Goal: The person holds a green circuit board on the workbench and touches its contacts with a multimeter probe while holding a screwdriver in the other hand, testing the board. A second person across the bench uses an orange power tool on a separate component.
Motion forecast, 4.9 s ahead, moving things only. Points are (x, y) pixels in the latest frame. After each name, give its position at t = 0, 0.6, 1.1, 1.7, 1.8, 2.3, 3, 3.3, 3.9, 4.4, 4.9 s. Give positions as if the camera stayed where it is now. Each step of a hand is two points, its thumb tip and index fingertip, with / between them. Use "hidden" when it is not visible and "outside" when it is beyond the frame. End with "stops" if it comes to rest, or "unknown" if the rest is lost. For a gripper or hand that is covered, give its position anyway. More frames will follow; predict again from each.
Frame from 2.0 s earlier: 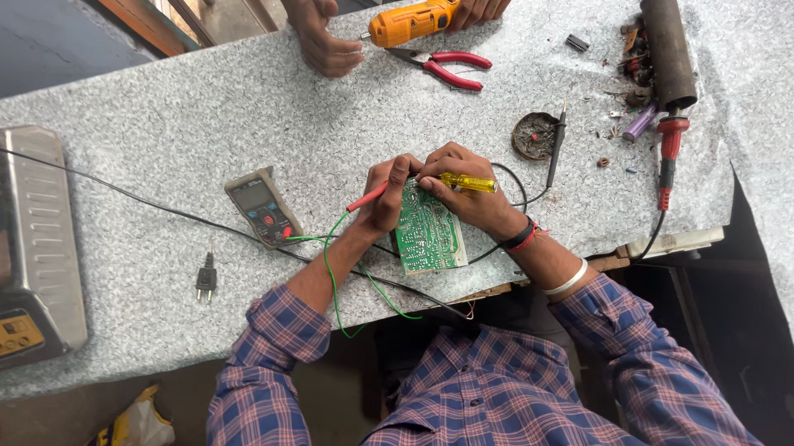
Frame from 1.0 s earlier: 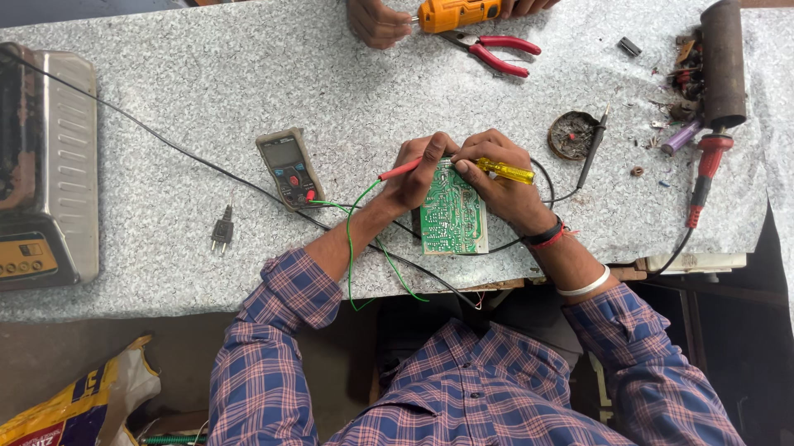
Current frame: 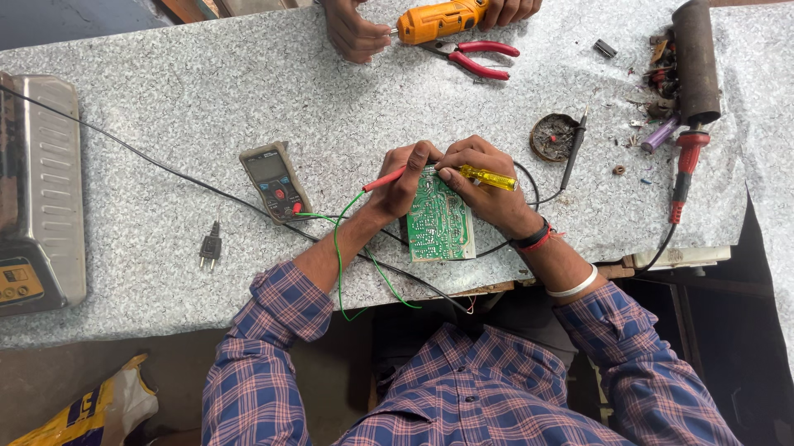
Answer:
green circuit board: (440, 218) (439, 217) (448, 201) (446, 195) (449, 192) (450, 197) (453, 200) (464, 197) (455, 200) (457, 202) (450, 205)
red multimeter probe with green lead: (387, 178) (382, 178) (384, 174) (383, 172) (380, 169) (373, 159) (368, 165) (360, 160) (384, 166) (397, 173) (390, 175)
yellow-handled screwdriver: (480, 176) (482, 173) (504, 155) (505, 153) (510, 152) (508, 154) (516, 153) (524, 149) (510, 152) (513, 155) (503, 156)
left hand: (421, 146)/(441, 165) (417, 146)/(439, 163) (413, 140)/(447, 131) (417, 131)/(438, 131) (406, 130)/(432, 137) (389, 127)/(423, 140) (398, 131)/(429, 150) (378, 131)/(427, 155) (423, 141)/(450, 127) (451, 167)/(459, 143) (445, 168)/(450, 151)
right hand: (440, 175)/(441, 167) (440, 175)/(441, 165) (462, 156)/(458, 149) (463, 154)/(464, 143) (467, 151)/(467, 142) (463, 154)/(464, 145) (471, 151)/(470, 145) (478, 149)/(480, 141) (467, 150)/(470, 143) (470, 152)/(470, 145) (461, 155)/(460, 145)

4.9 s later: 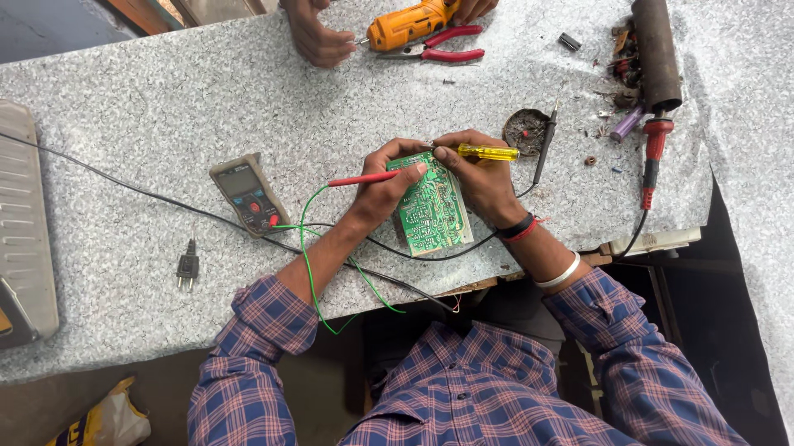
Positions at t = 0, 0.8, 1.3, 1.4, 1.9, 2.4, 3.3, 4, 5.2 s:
red multimeter probe with green lead: (368, 178) (356, 173) (366, 171) (369, 171) (368, 171) (344, 177) (360, 174) (369, 165) (367, 169)
left hand: (423, 168)/(427, 150) (410, 158)/(416, 152) (417, 155)/(424, 150) (419, 156)/(426, 150) (419, 157)/(426, 151) (400, 161)/(409, 155) (413, 159)/(420, 152) (422, 150)/(430, 144) (421, 152)/(428, 144)
right hand: (438, 154)/(436, 144) (467, 139)/(436, 153) (462, 157)/(451, 168) (466, 156)/(456, 167) (471, 134)/(453, 151) (450, 156)/(427, 140) (456, 153)/(437, 148) (468, 124)/(444, 141) (463, 141)/(440, 132)

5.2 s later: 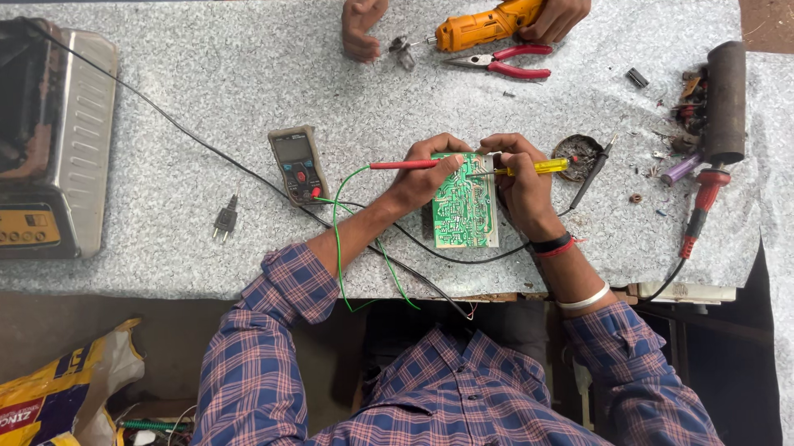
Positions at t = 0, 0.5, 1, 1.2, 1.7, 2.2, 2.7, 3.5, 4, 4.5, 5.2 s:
green circuit board: (464, 201) (468, 199) (465, 200) (461, 201) (462, 203) (455, 203) (439, 208) (468, 199) (466, 200) (464, 203) (456, 210)
red multimeter probe with green lead: (407, 165) (410, 163) (406, 165) (404, 166) (405, 166) (395, 167) (371, 166) (406, 164) (404, 165) (400, 167) (402, 178)
yellow-handled screwdriver: (524, 168) (532, 169) (526, 171) (518, 172) (517, 172) (514, 172) (495, 172) (532, 170) (527, 170) (540, 169) (525, 168)
left hand: (464, 159)/(471, 153) (463, 159)/(470, 154) (460, 158)/(467, 155) (458, 160)/(465, 154) (460, 160)/(466, 155) (453, 159)/(459, 156) (428, 156)/(439, 155) (460, 156)/(473, 155) (460, 155)/(472, 154) (457, 158)/(469, 154) (449, 159)/(462, 159)
right hand: (507, 157)/(486, 143) (513, 159)/(492, 144) (508, 154)/(487, 151) (500, 157)/(479, 153) (500, 157)/(479, 157) (492, 155)/(471, 153) (476, 154)/(457, 153) (513, 151)/(492, 153) (509, 154)/(487, 155) (520, 150)/(489, 149) (522, 138)/(479, 142)

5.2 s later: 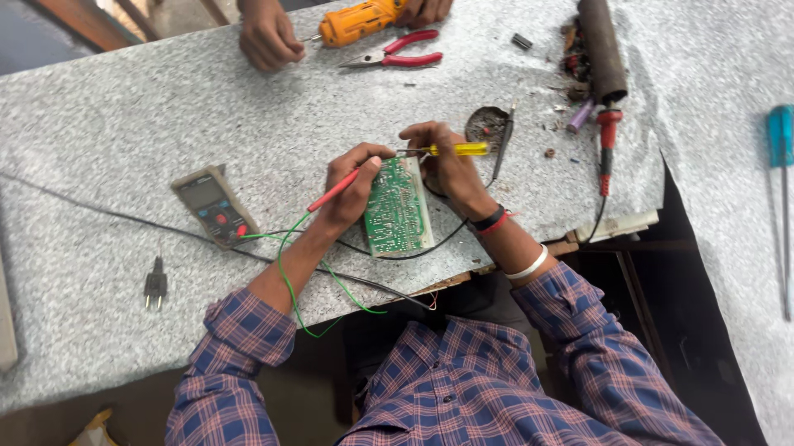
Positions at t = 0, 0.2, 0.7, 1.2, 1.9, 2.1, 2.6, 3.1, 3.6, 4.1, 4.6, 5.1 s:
green circuit board: (397, 207) (393, 208) (382, 166) (375, 169) (378, 186) (376, 187) (377, 196) (384, 192) stops
red multimeter probe with green lead: (336, 190) (329, 192) (299, 182) (298, 188) (286, 182) (285, 184) (285, 182) (297, 183) (299, 173) (318, 174) (312, 169) (311, 166)
yellow-handled screwdriver: (449, 150) (427, 168) (441, 153) (434, 158) (437, 166) (435, 165) (438, 159) (440, 159) (459, 141) (445, 158) stops
left hand: (376, 159)/(390, 156) (366, 155)/(381, 154) (318, 141)/(352, 134) (333, 142)/(356, 143) (337, 150)/(358, 169) (336, 152)/(356, 172) (337, 157)/(358, 174) (344, 155)/(367, 172) (345, 144)/(372, 165) (366, 157)/(367, 175) (365, 161)/(361, 181) (362, 160)/(355, 183)
right hand: (437, 122)/(400, 136) (396, 153)/(387, 143) (412, 127)/(406, 121) (404, 139)/(401, 139) (394, 167)/(399, 171) (397, 164)/(397, 173) (393, 157)/(405, 181) (400, 154)/(411, 177) (424, 128)/(419, 158) (404, 155)/(409, 159) (400, 154)/(402, 162) (399, 154)/(402, 161)

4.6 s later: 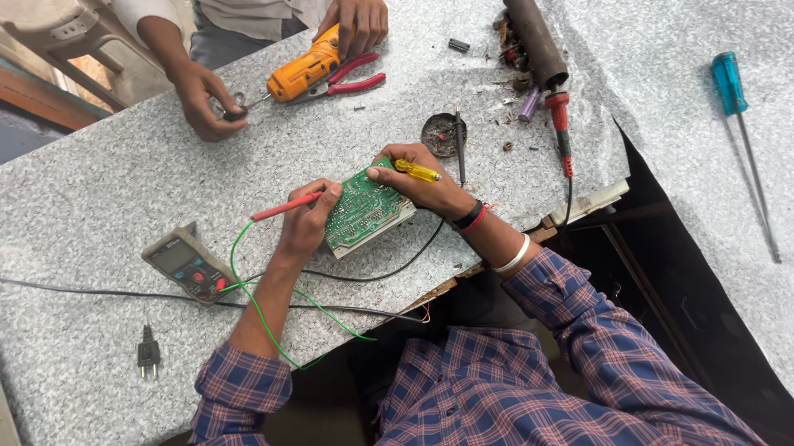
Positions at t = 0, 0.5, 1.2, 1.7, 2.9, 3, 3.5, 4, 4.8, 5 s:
green circuit board: (366, 208) (365, 209) (365, 210) (372, 206) (382, 190) (382, 191) (386, 188) (386, 196) stops
red multimeter probe with green lead: (288, 206) (286, 203) (282, 205) (294, 206) (313, 197) (313, 197) (324, 190) (318, 199) (295, 214) (297, 212)
yellow-handled screwdriver: (413, 170) (411, 171) (410, 172) (418, 168) (432, 151) (432, 150) (438, 147) (435, 154) stops
left hand: (338, 187)/(338, 207) (335, 186)/(333, 210) (333, 188)/(329, 214) (339, 182)/(330, 209) (329, 155)/(336, 189) (328, 159)/(339, 190) (341, 157)/(340, 197) (344, 167)/(339, 198) (322, 170)/(350, 194) (327, 167)/(353, 188)
right hand: (369, 174)/(374, 181) (368, 174)/(373, 180) (367, 176)/(372, 181) (375, 171)/(380, 176) (389, 152)/(392, 159) (391, 153)/(394, 160) (394, 148)/(395, 158) (393, 148)/(390, 158) (393, 154)/(398, 165) (398, 151)/(402, 160)

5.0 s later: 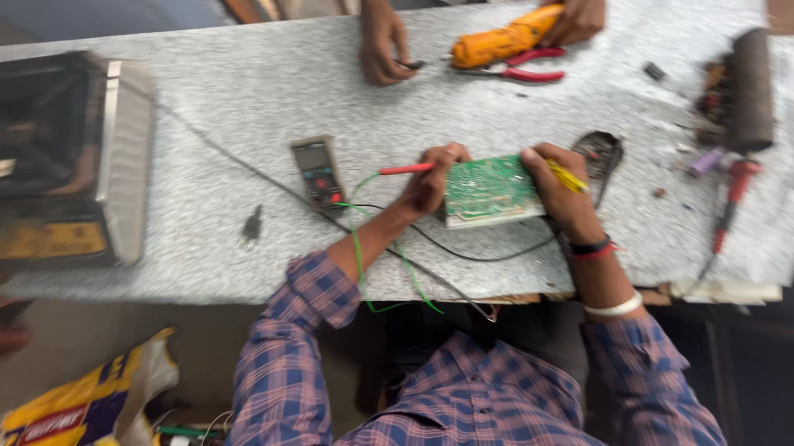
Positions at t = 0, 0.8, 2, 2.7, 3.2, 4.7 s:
green circuit board: (494, 191) (496, 188) (484, 196) (483, 195) (476, 194) (463, 196)
red multimeter probe with green lead: (409, 168) (415, 157) (404, 156) (403, 156) (395, 157) (381, 159)
yellow-handled screwdriver: (563, 175) (566, 170) (557, 179) (554, 180) (545, 181) (530, 182)
left hand: (458, 139)/(467, 169) (461, 134)/(470, 168) (456, 136)/(458, 176) (453, 133)/(458, 175) (446, 133)/(451, 172) (430, 136)/(435, 178)
right hand: (527, 153)/(524, 164) (528, 149)/(525, 163) (514, 156)/(527, 177) (514, 155)/(529, 179) (509, 155)/(522, 179) (499, 159)/(511, 183)

